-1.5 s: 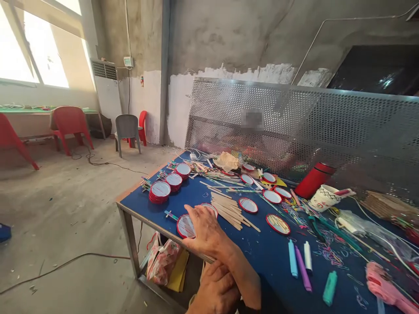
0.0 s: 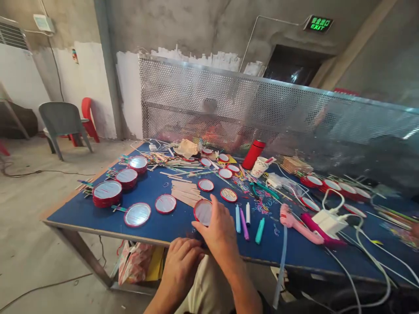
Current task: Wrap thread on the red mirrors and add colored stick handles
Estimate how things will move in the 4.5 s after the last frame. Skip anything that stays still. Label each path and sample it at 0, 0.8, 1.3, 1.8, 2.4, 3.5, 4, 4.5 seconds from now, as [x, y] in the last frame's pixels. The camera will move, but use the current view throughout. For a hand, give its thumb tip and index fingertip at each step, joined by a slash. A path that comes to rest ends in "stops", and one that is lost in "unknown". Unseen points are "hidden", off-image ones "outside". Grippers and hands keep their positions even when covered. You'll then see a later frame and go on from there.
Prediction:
round red-rimmed mirror: [204, 212] [220, 226] [216, 228] [212, 220] stops
wooden craft stick: [207, 202] [207, 202] [207, 202] [207, 202] [207, 202] [203, 196] [187, 217] [182, 207]
left hand: [199, 250]/[204, 253] [199, 218]/[201, 221] [202, 229]/[204, 221] [200, 232]/[204, 231] [200, 223]/[196, 237] [202, 229]/[193, 240] [191, 215]/[189, 222] [182, 210]/[183, 218]
right hand: [195, 220]/[207, 195] [236, 249]/[234, 232] [231, 234]/[230, 221] [212, 236]/[202, 208] [255, 203]/[258, 212] [204, 200]/[207, 198] [190, 225]/[192, 229] [199, 186]/[199, 180]

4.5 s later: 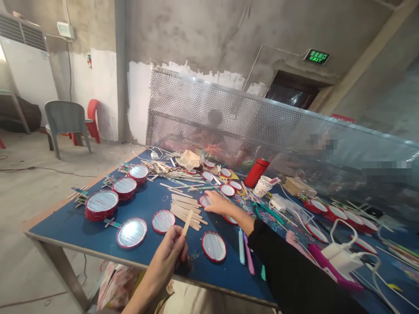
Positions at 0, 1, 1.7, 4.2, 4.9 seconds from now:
round red-rimmed mirror: [213, 247] [210, 219] hidden hidden hidden
round red-rimmed mirror: [206, 201] [213, 211] [215, 208] stops
wooden craft stick: [185, 229] [187, 231] [200, 262] [215, 235] [220, 252]
mint green marker: [263, 273] [263, 273] [263, 273] [263, 273] [289, 240]
pink hot glue gun: [294, 242] hidden [297, 241] [299, 245] [304, 244]
left hand: [186, 232]/[185, 241] [185, 233]/[185, 241] [201, 259]/[193, 276] [219, 243]/[215, 253] [219, 256]/[215, 263]
right hand: [202, 202]/[202, 195] [217, 223]/[204, 198] [293, 238]/[294, 250] [306, 246]/[301, 235] [274, 233]/[276, 242]

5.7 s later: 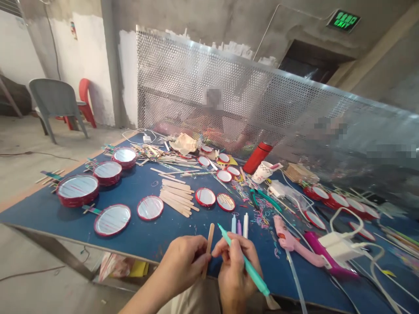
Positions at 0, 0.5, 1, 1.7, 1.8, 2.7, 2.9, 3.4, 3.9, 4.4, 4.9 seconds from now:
mint green marker: [244, 260] [234, 270] [232, 270] stops
right hand: [233, 239]/[227, 238] [224, 245]/[221, 240] [222, 244]/[220, 238] [226, 242]/[223, 237] [228, 240]/[224, 237] [230, 240]/[227, 237] [227, 241]/[223, 236] stops

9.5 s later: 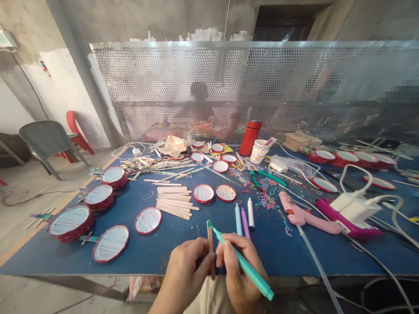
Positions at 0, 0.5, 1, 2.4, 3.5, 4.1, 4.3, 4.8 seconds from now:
wooden craft stick: [211, 248] [210, 248] [210, 248] [207, 241] [205, 239] stops
mint green marker: [243, 263] [238, 262] [243, 263] [262, 228] [264, 242] stops
white marker with dark blue end: [251, 214] [251, 214] [251, 214] [251, 214] [230, 251] [231, 262] [230, 259] [232, 258]
left hand: [209, 251]/[211, 268] [208, 250]/[210, 266] [208, 251]/[210, 268] [206, 244]/[203, 261] [203, 243]/[204, 257] stops
right hand: [225, 241]/[220, 238] [222, 243]/[216, 238] [227, 240]/[221, 239] [280, 227]/[264, 209] [229, 245]/[220, 240] [223, 247]/[217, 240] [221, 247]/[217, 241] [224, 243]/[219, 239]

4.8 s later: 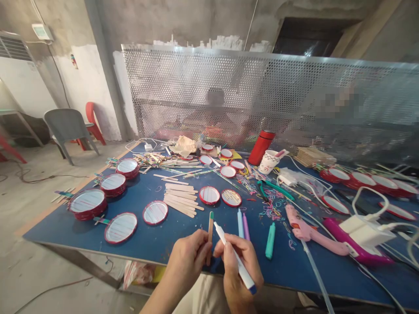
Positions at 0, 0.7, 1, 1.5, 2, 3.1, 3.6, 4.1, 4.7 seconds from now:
wooden craft stick: [210, 235] [210, 235] [209, 234] [209, 235] [199, 226] [203, 228] [209, 237] stops
white marker with dark blue end: [234, 257] [236, 258] [233, 254] [236, 259] [234, 238] [238, 215] hidden hidden hidden
purple marker: [245, 227] [245, 227] [245, 227] [245, 227] [245, 227] [245, 227] [245, 227] [248, 237] [251, 250]
left hand: [207, 242]/[208, 255] [207, 242]/[207, 255] [207, 241]/[207, 255] [207, 241]/[207, 255] [201, 231]/[202, 243] [204, 236]/[205, 246] [208, 241]/[206, 255] stops
right hand: [227, 242]/[223, 238] [228, 242]/[223, 241] [226, 240]/[220, 239] [229, 242]/[223, 245] [221, 223]/[222, 232] [229, 222]/[219, 219] [255, 231]/[250, 232] [250, 221]/[242, 210] [236, 233]/[232, 228]

